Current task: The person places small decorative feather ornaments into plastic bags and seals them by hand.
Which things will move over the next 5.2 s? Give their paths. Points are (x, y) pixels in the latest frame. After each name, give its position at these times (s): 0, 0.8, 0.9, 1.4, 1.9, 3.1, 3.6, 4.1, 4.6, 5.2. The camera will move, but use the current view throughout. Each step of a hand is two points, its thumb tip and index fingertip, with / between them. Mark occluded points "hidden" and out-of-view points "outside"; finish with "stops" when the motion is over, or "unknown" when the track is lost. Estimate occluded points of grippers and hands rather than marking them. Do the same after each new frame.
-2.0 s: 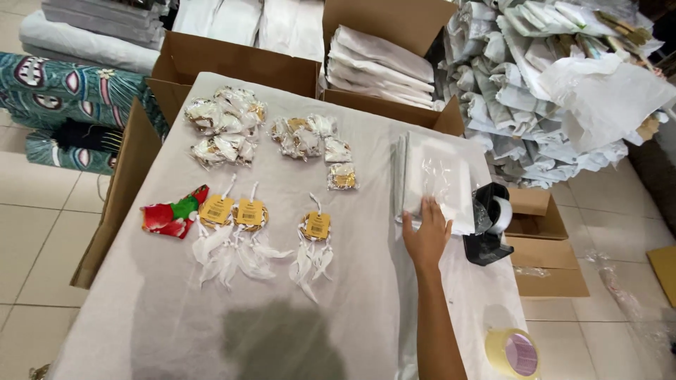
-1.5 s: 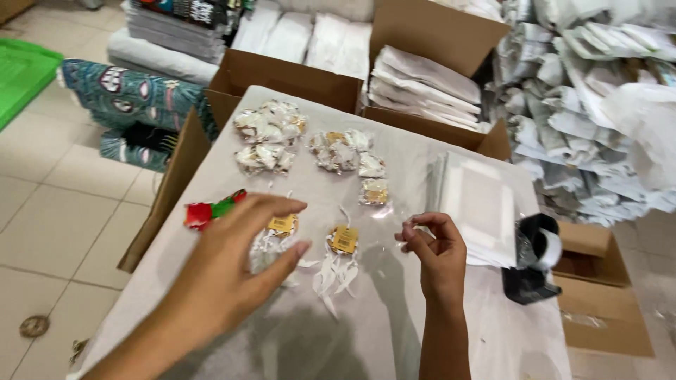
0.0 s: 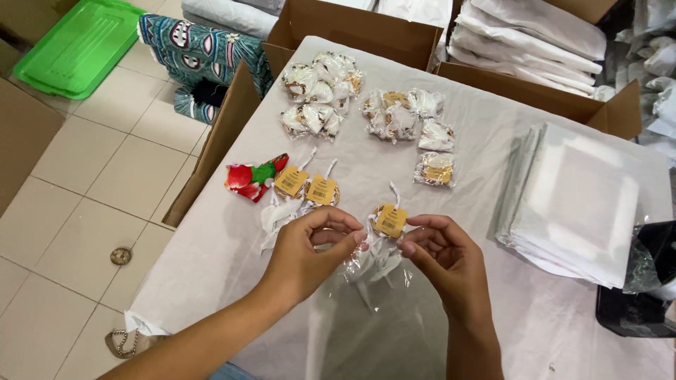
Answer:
small clear plastic bag: (378, 269) (382, 288) (384, 289) (375, 289) (375, 274) (376, 263) (372, 273) (368, 279) (371, 282) (368, 286)
left hand: (363, 236)/(360, 232) (360, 242)/(377, 245) (357, 241)/(376, 243) (356, 242)/(378, 242) (362, 246)/(358, 237) (373, 260)/(386, 239) (347, 258)/(392, 230) (378, 272)/(387, 242) (372, 265)/(389, 240) (362, 264)/(389, 224)
right hand: (404, 245)/(410, 220) (418, 247)/(408, 247) (419, 247)/(404, 250) (419, 254)/(398, 254) (405, 253)/(400, 242) (406, 255)/(394, 245) (413, 256)/(404, 236) (405, 264)/(406, 251) (410, 266)/(408, 256) (410, 264)/(404, 267)

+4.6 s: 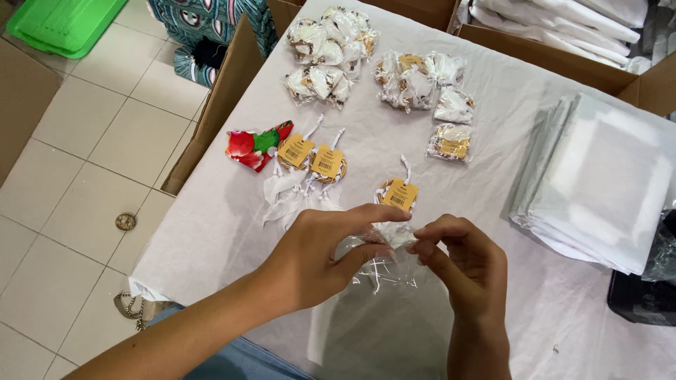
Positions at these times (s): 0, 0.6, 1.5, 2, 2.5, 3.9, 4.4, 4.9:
small clear plastic bag: (380, 262) (378, 266) (391, 256) (388, 257) (380, 262) (377, 274) (379, 278) (373, 272)
left hand: (383, 245)/(404, 218) (372, 244)/(404, 201) (405, 251)/(402, 233) (372, 248)/(375, 246) (373, 230)/(378, 230) (356, 223)/(372, 230) (349, 220)/(363, 230) (344, 233)/(366, 232)
right hand: (423, 246)/(421, 236) (423, 245)/(416, 247) (417, 238)/(426, 234) (423, 233)/(420, 222) (404, 229)/(407, 215) (412, 231)/(399, 237) (419, 237)/(395, 234) (398, 242)/(387, 234)

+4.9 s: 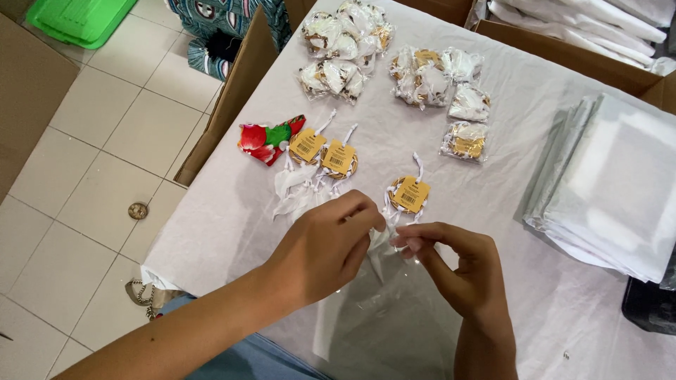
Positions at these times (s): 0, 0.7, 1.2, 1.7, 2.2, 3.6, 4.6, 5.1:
small clear plastic bag: (386, 269) (385, 235) (380, 225) (387, 231) (388, 231) (387, 232) (391, 228) (381, 240)
left hand: (358, 229)/(380, 229) (390, 232)/(381, 208) (380, 216)/(381, 215) (380, 225)/(384, 228) (378, 227)/(385, 227) (381, 228)/(389, 226) (389, 238)/(392, 229) (374, 257)/(392, 196)
right hand: (412, 241)/(401, 232) (416, 232)/(401, 223) (404, 233)/(395, 217) (409, 226)/(402, 222) (397, 243)/(400, 220) (407, 228)/(412, 215) (384, 248)/(406, 203) (373, 259)/(394, 214)

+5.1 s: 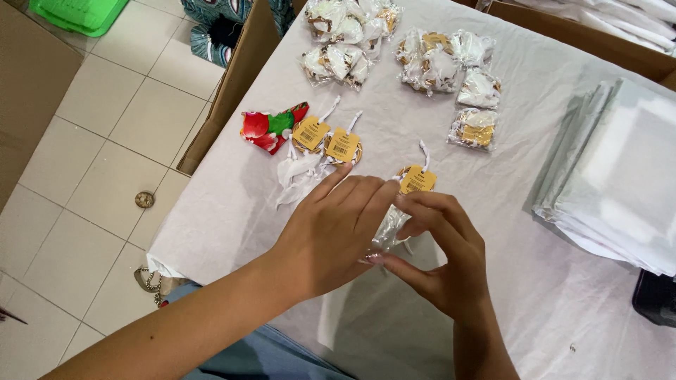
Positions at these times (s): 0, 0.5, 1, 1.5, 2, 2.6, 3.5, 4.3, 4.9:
small clear plastic bag: (384, 232) (385, 238) (387, 235) (381, 241) (364, 220) (343, 219) hidden hidden hidden
white feather dreamcatcher with yellow tag: (417, 184) (417, 184) (417, 184) (417, 184) (411, 188) (411, 191) (346, 232) (367, 231) (367, 233)
left hand: (377, 249)/(396, 187) (377, 265)/(396, 202) (381, 248)/(403, 198) (380, 253)/(396, 198) (363, 244)/(367, 182) (341, 240)/(344, 194) (354, 170)/(376, 185) (367, 187)/(383, 189) (381, 180)/(405, 210)
right hand: (376, 251)/(398, 205) (407, 225)/(400, 222) (384, 236)/(404, 219) (398, 235)/(393, 225) (425, 176)/(432, 161) (408, 192)/(422, 180) (372, 245)/(359, 243) (382, 236)/(384, 222) (379, 224)/(394, 173)

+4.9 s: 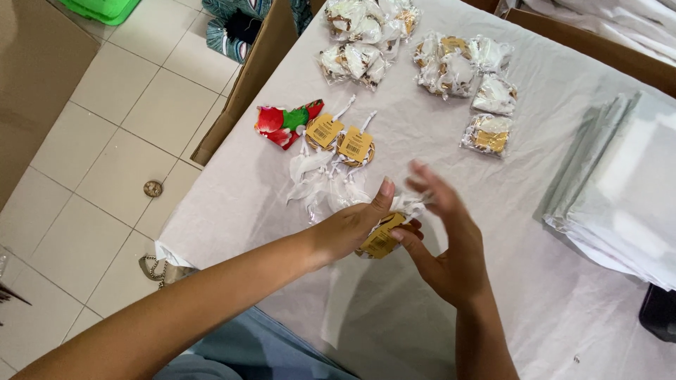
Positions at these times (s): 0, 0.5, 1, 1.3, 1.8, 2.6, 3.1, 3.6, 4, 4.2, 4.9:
white feather dreamcatcher with yellow tag: (384, 230) (376, 231) (393, 223) (403, 208) (392, 225) (382, 212) (383, 206) (378, 212) (373, 214) stops
left hand: (403, 179)/(420, 211) (382, 165)/(397, 197) (379, 160)/(385, 180) (362, 246)/(368, 187) (346, 253)/(358, 202) (367, 241)/(355, 199) (367, 234)/(354, 196) (365, 233)/(354, 195) (371, 238)/(357, 198) (374, 241)/(360, 203) (355, 214)/(351, 173)
right hand: (394, 223)/(413, 173) (386, 227)/(384, 209) (400, 217)/(401, 205) (410, 204)/(412, 189) (393, 220)/(391, 209) (383, 212)/(387, 200) (386, 206)/(391, 195) (383, 210)/(388, 198) (376, 213)/(382, 198) (377, 218)/(382, 193) (374, 217)/(377, 203)

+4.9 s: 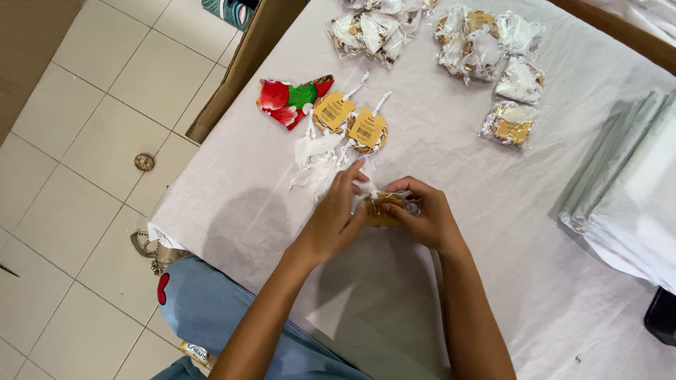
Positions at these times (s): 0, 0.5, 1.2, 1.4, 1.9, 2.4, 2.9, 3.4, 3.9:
small clear plastic bag: (359, 209) (342, 199) (344, 194) (343, 194) (343, 191) (338, 192) (329, 189) stops
white feather dreamcatcher with yellow tag: (383, 209) (364, 201) (368, 200) (364, 200) (358, 204) (358, 208) (344, 201) stops
left hand: (363, 204)/(360, 159) (335, 192)/(338, 187) (352, 192)/(353, 173) (351, 195)/(349, 173) (326, 184)/(338, 168) (357, 192)/(348, 176) (347, 188)/(338, 175) (353, 186)/(350, 172) (353, 185)/(348, 175)
right hand: (382, 207)/(385, 192) (371, 197)/(384, 189) (374, 199)/(391, 198) (371, 198)/(388, 193) (369, 199)/(379, 193) (365, 201)/(376, 198) (362, 205)/(369, 197) (360, 203)/(370, 202) (362, 204)/(370, 202)

